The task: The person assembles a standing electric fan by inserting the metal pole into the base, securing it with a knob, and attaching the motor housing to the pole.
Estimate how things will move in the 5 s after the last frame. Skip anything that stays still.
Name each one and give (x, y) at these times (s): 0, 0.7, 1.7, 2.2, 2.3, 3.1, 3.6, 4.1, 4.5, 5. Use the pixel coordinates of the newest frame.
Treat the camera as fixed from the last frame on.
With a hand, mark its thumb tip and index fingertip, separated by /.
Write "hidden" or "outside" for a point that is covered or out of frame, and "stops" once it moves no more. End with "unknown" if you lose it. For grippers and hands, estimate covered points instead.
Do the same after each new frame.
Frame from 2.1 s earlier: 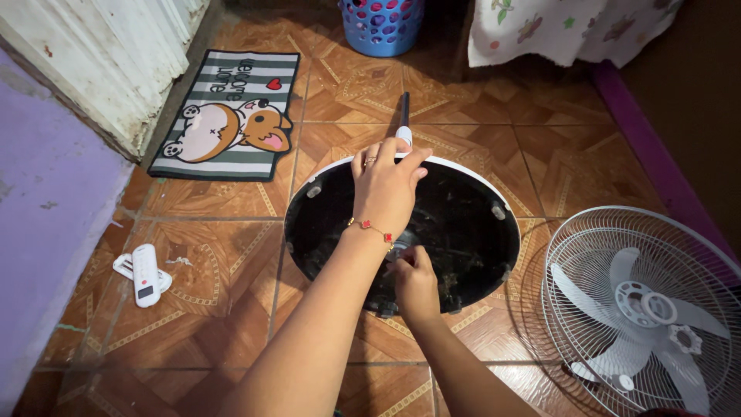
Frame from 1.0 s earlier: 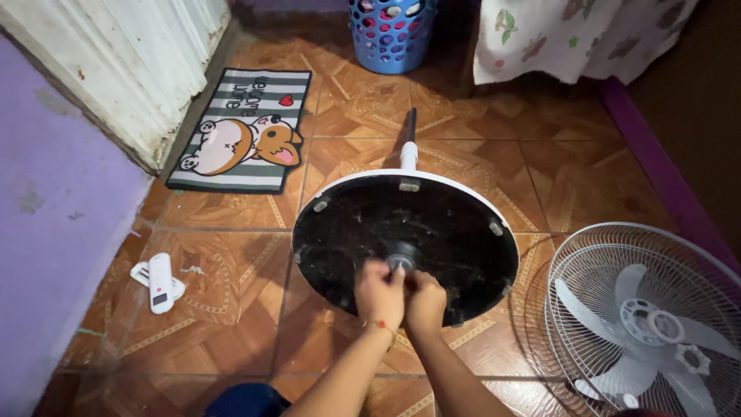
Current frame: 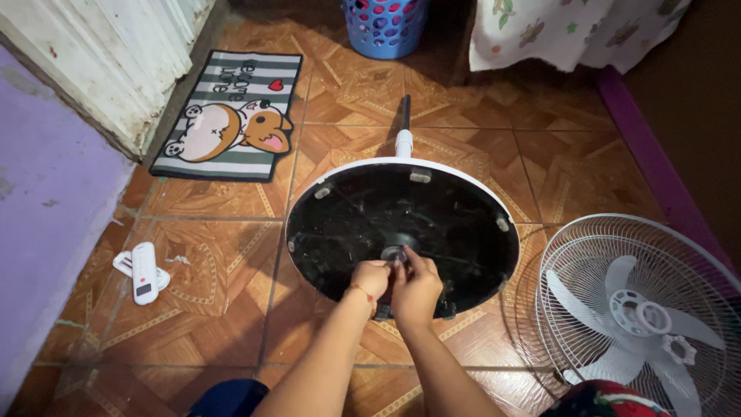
L-shaped metal locking bolt: (395, 261) (398, 260) (388, 263) (387, 266) (385, 272) (380, 276) (378, 275) (383, 276) (381, 278) (369, 278)
left hand: (389, 265)/(395, 266) (401, 260)/(398, 258) (385, 260)/(391, 264) (382, 265)/(390, 269) (380, 269)/(389, 273) (374, 282)/(379, 275) (384, 274)/(377, 276) (386, 286)/(394, 269) (388, 287)/(383, 276) (373, 279)/(379, 275)
right hand: (400, 262)/(406, 247) (442, 223)/(478, 197) (455, 188)/(466, 168) (458, 201)/(466, 187) (457, 209)/(464, 193) (449, 218)/(457, 204) (450, 220)/(458, 207) (448, 220)/(456, 208) (445, 221)/(453, 206) (450, 220)/(460, 205)

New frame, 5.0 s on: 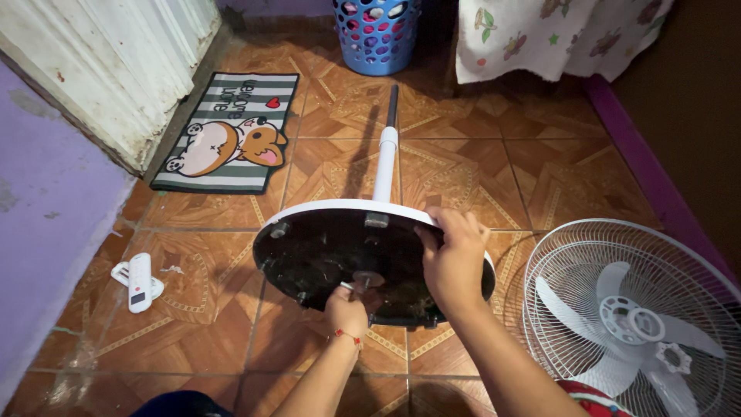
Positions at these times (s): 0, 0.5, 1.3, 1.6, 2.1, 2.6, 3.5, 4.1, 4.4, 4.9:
left hand: (361, 289)/(367, 284) (365, 288)/(369, 284) (363, 287)/(339, 292) (371, 290)/(355, 295) (370, 290)/(365, 289) (369, 288)/(363, 287) (362, 293)/(353, 286) (376, 296)/(369, 282) (369, 294)/(374, 289) (356, 307)/(359, 293)
right hand: (421, 229)/(429, 214) (418, 229)/(426, 215) (417, 228)/(423, 216) (416, 229)/(422, 213) (416, 229)/(422, 214) (419, 230)/(427, 216) (415, 228)/(423, 214) (411, 229)/(417, 214) stops

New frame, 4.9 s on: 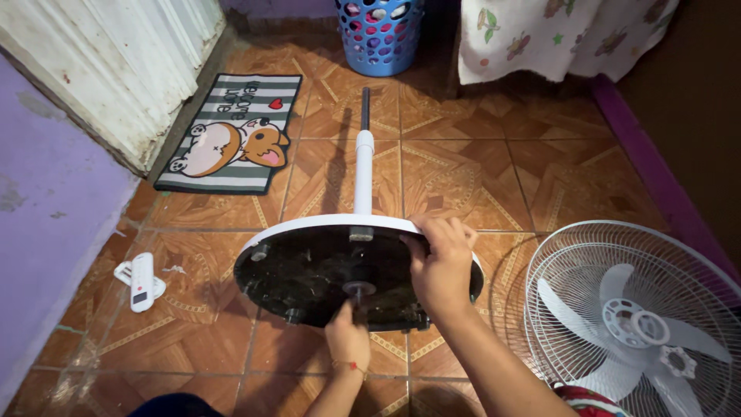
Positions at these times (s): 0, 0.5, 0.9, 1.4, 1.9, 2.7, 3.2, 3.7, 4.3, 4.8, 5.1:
left hand: (355, 312)/(358, 297) (350, 302)/(335, 291) (368, 311)/(363, 302) (368, 309)/(378, 305) (347, 299)/(349, 300) (363, 297)/(367, 308) (354, 311)/(345, 308) (347, 302)/(345, 299) (369, 315)/(367, 300) (376, 305)/(382, 302) (371, 309)/(370, 301)

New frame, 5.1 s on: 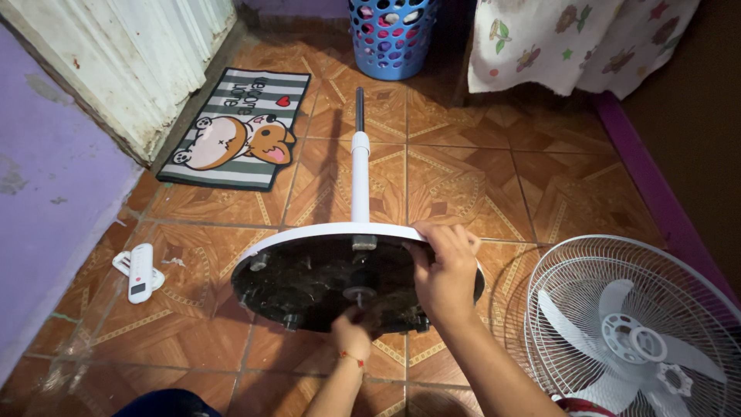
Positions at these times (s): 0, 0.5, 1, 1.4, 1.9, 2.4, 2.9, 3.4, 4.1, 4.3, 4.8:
left hand: (371, 312)/(370, 304) (339, 307)/(331, 296) (361, 308)/(348, 293) (360, 309)/(360, 298) (344, 304)/(336, 295) (362, 307)/(369, 297) (367, 304)/(368, 301) (358, 311)/(356, 303) (358, 298)/(351, 302) (353, 311)/(355, 293) (363, 308)/(369, 308)
right hand: (408, 244)/(413, 232) (408, 243)/(413, 233) (407, 243)/(411, 229) (406, 242)/(410, 229) (406, 240)/(411, 225) stops

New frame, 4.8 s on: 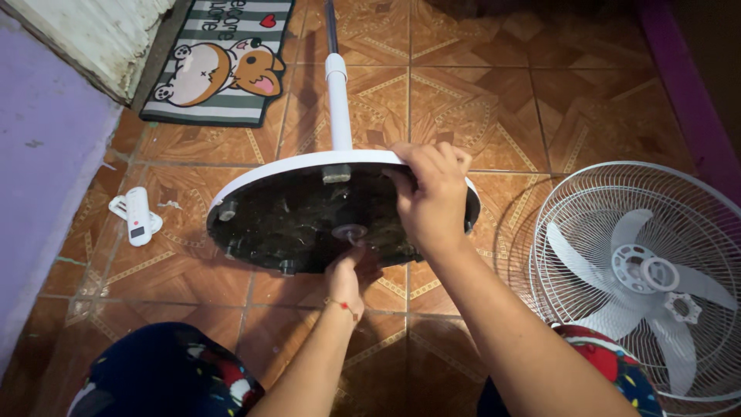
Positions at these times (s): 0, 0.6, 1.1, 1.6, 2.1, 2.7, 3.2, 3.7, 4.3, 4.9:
round fan base with white pole: (344, 204) (348, 201) (342, 202) (336, 206) (333, 217) (326, 227) (323, 228) (324, 230) (362, 232) (359, 256)
L-shaped metal locking bolt: (352, 240) (350, 238) (345, 238) (344, 246) (339, 254) (335, 258) (334, 261) (337, 262) (381, 257) (380, 260)
left hand: (359, 246)/(366, 246) (336, 241)/(336, 241) (372, 252)/(374, 247) (356, 250)/(349, 255) (332, 256)/(338, 256) (337, 257)/(325, 263) (336, 263)/(330, 267) (347, 261)/(338, 261) (389, 258)/(389, 250) (368, 256)/(364, 254)
right hand: (388, 170)/(393, 152) (396, 170)/(401, 153) (396, 171)/(404, 155) (397, 174)/(403, 155) (385, 180)/(389, 162) (377, 190)/(377, 171) (374, 195)/(376, 178) (378, 203)/(376, 187) (406, 218)/(400, 204) (399, 241)/(406, 237)

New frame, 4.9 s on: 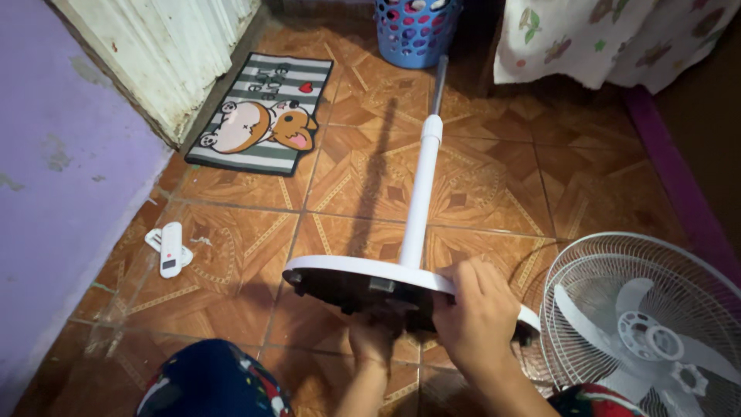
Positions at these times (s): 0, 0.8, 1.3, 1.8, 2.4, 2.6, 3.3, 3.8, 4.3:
round fan base with white pole: (405, 292) (407, 287) (414, 281) (414, 280) (417, 273) stops
left hand: (389, 301)/(385, 299) (408, 311)/(403, 308) (394, 311)/(399, 309) (417, 319)/(417, 311) (404, 304)/(401, 298) (396, 307)/(397, 297) (401, 294)/(394, 282) (395, 293)/(405, 294) (399, 293)/(397, 290)
right hand: (440, 281)/(449, 278) (435, 273)/(441, 268) (443, 262)/(459, 255) (440, 260)/(452, 254) (444, 249)/(455, 241) (443, 245)/(460, 238) (444, 246)/(461, 238) (438, 245)/(458, 239) (437, 244)/(458, 239)

